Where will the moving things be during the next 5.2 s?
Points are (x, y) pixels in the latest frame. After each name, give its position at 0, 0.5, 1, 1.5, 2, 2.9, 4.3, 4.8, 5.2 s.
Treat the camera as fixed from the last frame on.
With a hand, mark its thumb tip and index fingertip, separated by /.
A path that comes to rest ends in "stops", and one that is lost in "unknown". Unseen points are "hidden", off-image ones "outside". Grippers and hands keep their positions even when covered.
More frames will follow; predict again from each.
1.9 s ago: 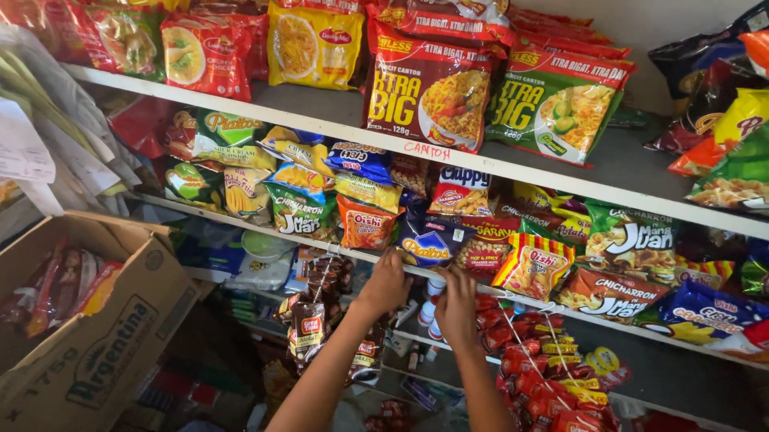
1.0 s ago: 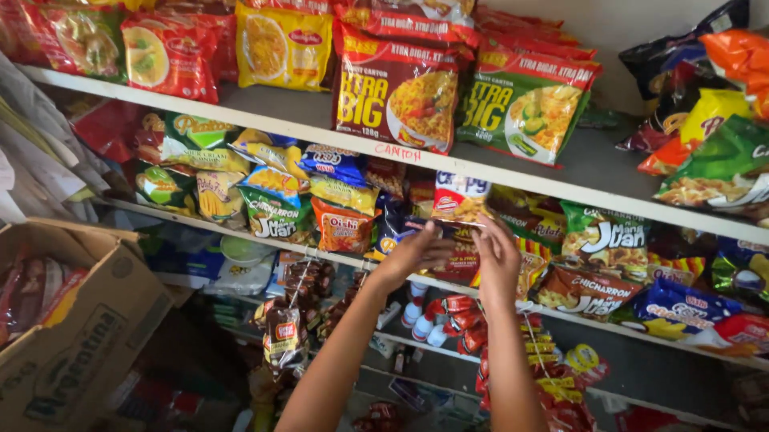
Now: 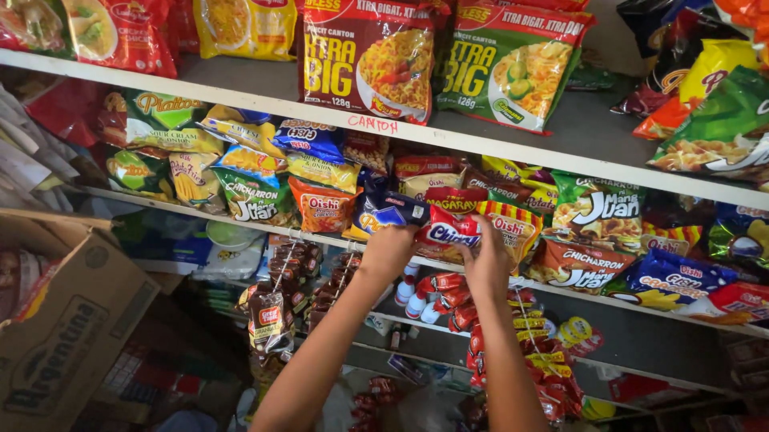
red Chippy snack bag: (449, 234) (444, 239) (448, 234) (449, 226) (448, 224) (437, 260) stops
red Xtra Big noodle pack: hidden hidden hidden hidden hidden hidden outside outside (102, 267)
left hand: (421, 245)/(413, 235) (413, 242)/(414, 241) (420, 243)/(411, 241) (425, 263)/(436, 232) (424, 274)/(436, 231) (185, 360)/(164, 318) outside outside (49, 303)/(20, 244)
right hand: (457, 243)/(478, 215) (456, 251)/(467, 225) (458, 255)/(470, 219) (442, 274)/(445, 238) (434, 284)/(441, 244) (190, 357)/(162, 312) outside outside (135, 279)/(148, 254)

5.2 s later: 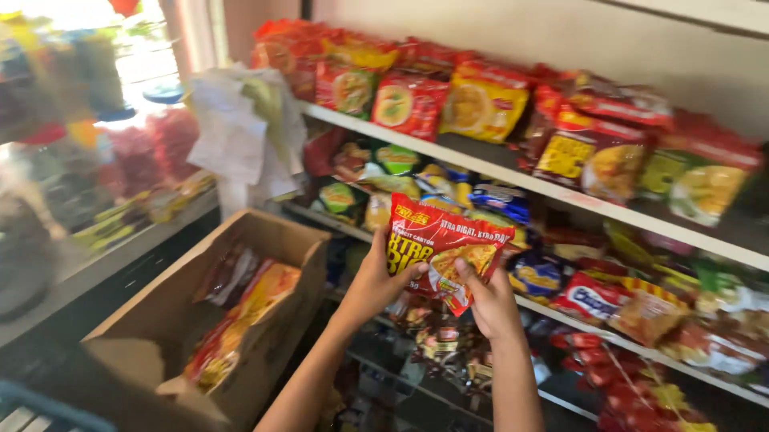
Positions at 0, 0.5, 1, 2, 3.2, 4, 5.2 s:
open cardboard box: (216, 322) (216, 322) (216, 322) (216, 322) (216, 322) (216, 322) (277, 298)
red Xtra Big noodle pack: (445, 250) (688, 233) outside (753, 183) outside outside hidden
left hand: (425, 266)/(396, 223) (632, 246)/(609, 192) (736, 223)/(764, 166) (638, 187)/(664, 157) (711, 216)/(750, 190) (579, 268)/(580, 225) (147, 301)/(148, 291)
right hand: (463, 263)/(457, 249) (653, 246)/(670, 224) outside (726, 191)/(732, 172) (762, 221)/outside (579, 267)/(592, 227) (293, 292)/(296, 308)

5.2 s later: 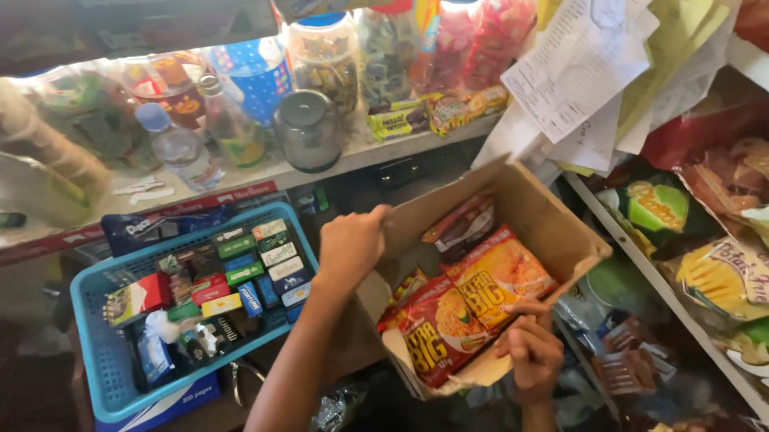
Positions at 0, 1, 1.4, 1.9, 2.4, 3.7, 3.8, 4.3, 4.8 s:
open cardboard box: (475, 276) (486, 312) (496, 321) (515, 306) (507, 299) (517, 298) (516, 298) (488, 300) (498, 297)
red Xtra Big noodle pack: (437, 330) (471, 370) (526, 378) (571, 327) (568, 308) (590, 312) (589, 312) (558, 284) (554, 283)
red Xtra Big noodle pack: (463, 224) (457, 245) (433, 268) (434, 290) (439, 323) (446, 316) (447, 312) (435, 341) hidden
yellow Xtra Big noodle pack: (502, 278) (509, 292) (498, 283) (485, 266) (474, 277) (489, 273) (490, 272) (453, 283) (459, 278)
left hand: (380, 227)/(385, 217) (413, 273)/(415, 245) (429, 352)/(446, 318) (472, 373)/(477, 358) (514, 394)/(514, 387) (476, 366)/(491, 355) (476, 364)/(490, 354) (491, 386)/(502, 376) (492, 366)/(482, 316)
right hand: (513, 333)/(501, 346) (520, 388)/(577, 342) (594, 373)/(604, 331) (634, 286)/(597, 236) (613, 249)/(601, 228) (654, 259)/(646, 237) (653, 260)/(645, 240) (604, 223)/(594, 209) (637, 255)/(666, 231)

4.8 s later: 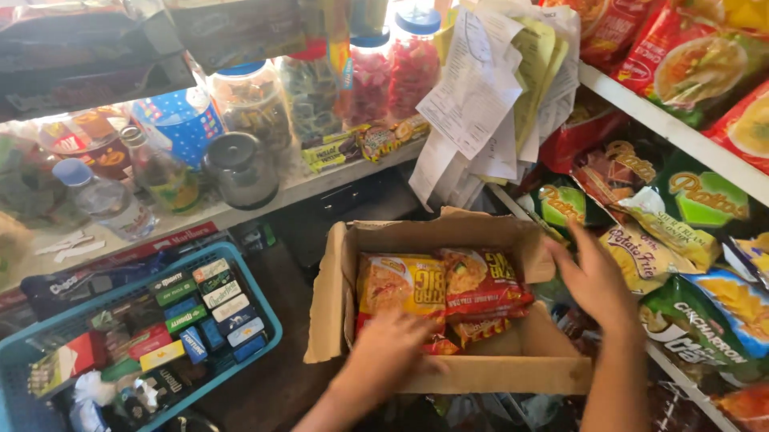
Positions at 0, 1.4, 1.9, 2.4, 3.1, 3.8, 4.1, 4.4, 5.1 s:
open cardboard box: (439, 302) (492, 263) (480, 261) (485, 276) (482, 289) stops
red Xtra Big noodle pack: (484, 281) (494, 216) (458, 209) (464, 219) (469, 206) (491, 281) (482, 336) (505, 363) outside
red Xtra Big noodle pack: hidden (476, 317) (480, 310) (489, 321) (494, 340) stops
yellow Xtra Big noodle pack: (401, 290) (437, 276) (428, 284) (436, 299) (430, 289) stops
left hand: (442, 369)/(427, 323) (393, 236)/(392, 222) (376, 255)/(373, 239) (389, 270)/(373, 238) (419, 293)/(418, 263) (400, 263)/(410, 237) (465, 306)/(462, 260) (490, 325)/(484, 282) outside/(709, 423)
right hand: (549, 244)/(571, 219) (537, 299)/(565, 275) (503, 312)/(522, 299) (514, 320)/(607, 299) (448, 227)/(494, 208) (508, 307)/(544, 278) (525, 354)/(534, 327) (619, 408)/(603, 378) outside

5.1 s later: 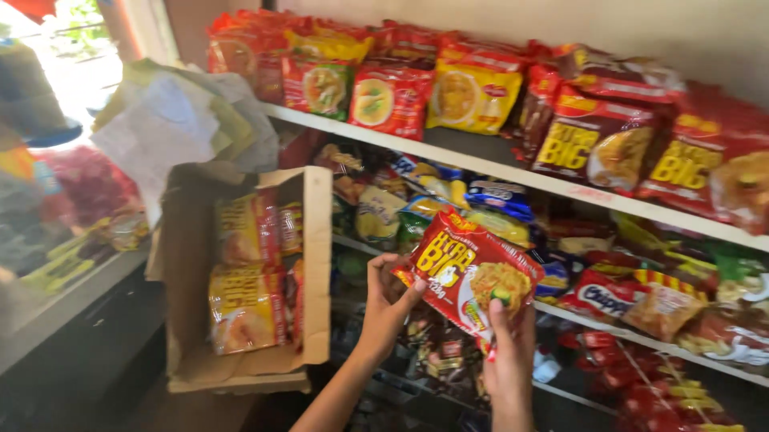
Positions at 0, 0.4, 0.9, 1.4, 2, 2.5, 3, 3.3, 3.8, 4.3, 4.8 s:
red Xtra Big noodle pack: (471, 276) (556, 245) (482, 111) (472, 108) stops
red Xtra Big noodle pack: (296, 302) (296, 302) (296, 302) (296, 302) (296, 302) (296, 302) (276, 277) (288, 276) (283, 281) (240, 266) (242, 329)
left hand: (419, 281)/(397, 258) (505, 267)/(498, 234) (446, 137)/(439, 104) (452, 133)/(451, 121) (405, 167)/(401, 145) (248, 280)/(242, 259) (301, 311)/(285, 285) (301, 306)/(295, 297) (296, 304)/(287, 301) (259, 295)/(257, 286) (178, 303)/(239, 287)
right hand: (493, 303)/(509, 279) (603, 276)/(619, 250) (504, 129)/(556, 94) (498, 139)/(484, 107) (416, 179)/(414, 142) (252, 273)/(248, 241) (266, 319)/(278, 281) (278, 322)/(288, 284) (284, 316)/(299, 287) (253, 323)/(274, 272) (274, 345)/(261, 330)

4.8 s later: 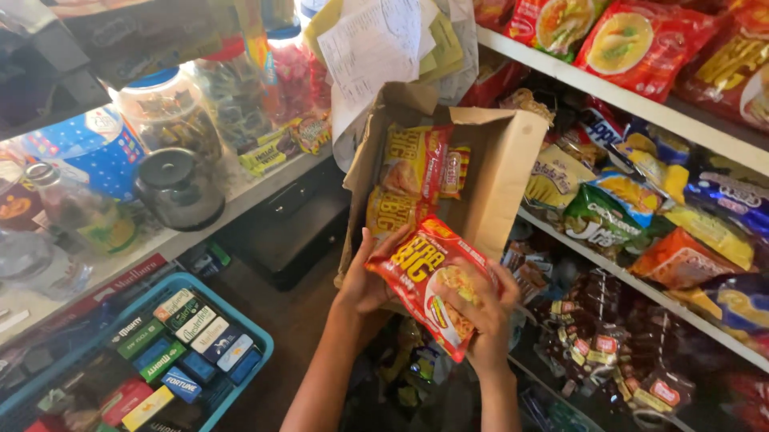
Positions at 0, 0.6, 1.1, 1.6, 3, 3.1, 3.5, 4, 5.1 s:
red Xtra Big noodle pack: (435, 282) (478, 295) (537, 323) (736, 242) outside outside (751, 96) stops
yellow Xtra Big noodle pack: (394, 216) (394, 216) (394, 216) (394, 216) (394, 216) (394, 216) (394, 216) (394, 216) (421, 225)
left hand: (362, 230)/(411, 230) (437, 281)/(438, 235) (497, 276)/(500, 268) (754, 179)/(742, 180) outside outside outside (521, 284)/(528, 239) (402, 249)/(389, 207)
right hand: (446, 303)/(439, 285) (525, 322)/(507, 305) (621, 368)/(597, 339) outside outside outside outside (523, 288)/(532, 239) (419, 258)/(448, 234)

